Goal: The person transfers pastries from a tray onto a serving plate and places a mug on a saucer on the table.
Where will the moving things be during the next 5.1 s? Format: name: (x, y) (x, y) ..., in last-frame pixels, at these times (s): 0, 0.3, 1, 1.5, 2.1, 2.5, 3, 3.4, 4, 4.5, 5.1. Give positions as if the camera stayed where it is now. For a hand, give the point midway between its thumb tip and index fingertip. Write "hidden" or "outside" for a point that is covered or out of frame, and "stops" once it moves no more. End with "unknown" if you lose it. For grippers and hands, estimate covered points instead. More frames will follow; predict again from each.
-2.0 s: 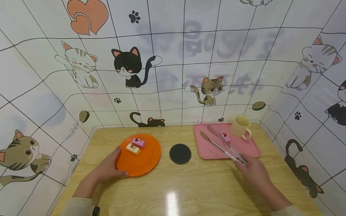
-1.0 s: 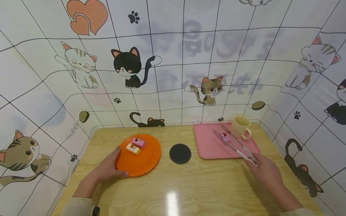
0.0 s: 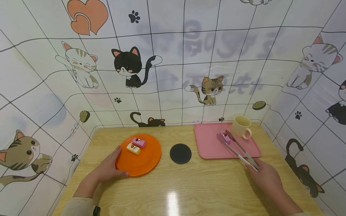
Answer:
metal serving tongs: (239, 151) (239, 151) (240, 152) (239, 151) (233, 149) (226, 147) (218, 147) (212, 148) (202, 148) (193, 150) (185, 153)
pink pastry with cherry: (227, 137) (227, 137) (228, 138) (228, 137) (220, 134) (214, 133) (205, 135) (199, 136) (188, 138) (178, 142) (168, 145)
right hand: (252, 162) (252, 163) (253, 165) (253, 166) (246, 163) (240, 163) (232, 162) (227, 162) (220, 162) (213, 163) (204, 163)

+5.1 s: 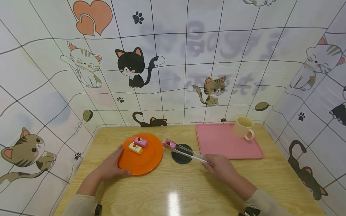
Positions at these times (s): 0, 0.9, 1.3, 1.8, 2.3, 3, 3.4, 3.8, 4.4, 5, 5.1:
metal serving tongs: (187, 153) (175, 157) (170, 158) (164, 160) (157, 160) (152, 158) (151, 158) (152, 158) (152, 159) (158, 158) (162, 158)
pink pastry with cherry: (170, 145) (157, 152) (152, 154) (145, 156) (138, 158) (133, 156) stops
right hand: (205, 163) (194, 167) (189, 166) (182, 167) (174, 167) (168, 165) (167, 165) (168, 164) (167, 165) (175, 166) (178, 165)

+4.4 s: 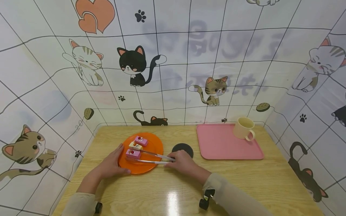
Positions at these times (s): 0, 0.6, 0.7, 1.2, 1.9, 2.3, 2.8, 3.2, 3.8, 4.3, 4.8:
metal serving tongs: (152, 158) (159, 158) (162, 158) (178, 159) (201, 163) (211, 165) (217, 165) (220, 166) (221, 167) stops
right hand: (168, 165) (175, 165) (178, 165) (195, 165) (218, 170) (227, 171) (233, 171) (237, 171) stops

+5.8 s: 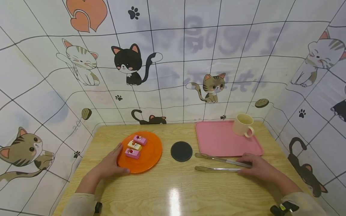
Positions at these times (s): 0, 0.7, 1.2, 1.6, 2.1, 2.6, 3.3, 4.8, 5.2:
right hand: (239, 167) (242, 158) (252, 140) (257, 133) (256, 130) (253, 130) (253, 129) (254, 126) (252, 125)

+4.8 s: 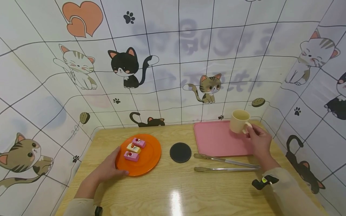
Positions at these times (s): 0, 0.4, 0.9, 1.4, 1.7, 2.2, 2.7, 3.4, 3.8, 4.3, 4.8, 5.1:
pale yellow mug: (239, 122) (237, 121) (234, 121) (228, 121) (225, 122) (218, 124) (208, 128) (197, 132) (189, 135) (185, 139) (182, 142) (180, 144)
left hand: (127, 159) (127, 159) (137, 148) (162, 154) (170, 153) (175, 152) stops
right hand: (251, 125) (249, 124) (246, 123) (242, 123) (239, 123) (232, 126) (223, 129) (211, 134) (204, 137) (199, 140) (195, 143) (193, 145)

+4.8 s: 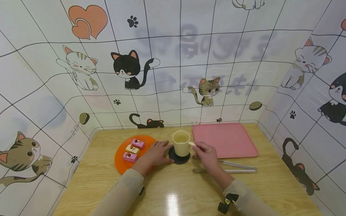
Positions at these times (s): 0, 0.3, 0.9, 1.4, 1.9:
right hand: (194, 145) (192, 146) (190, 148) (191, 148) (190, 152)

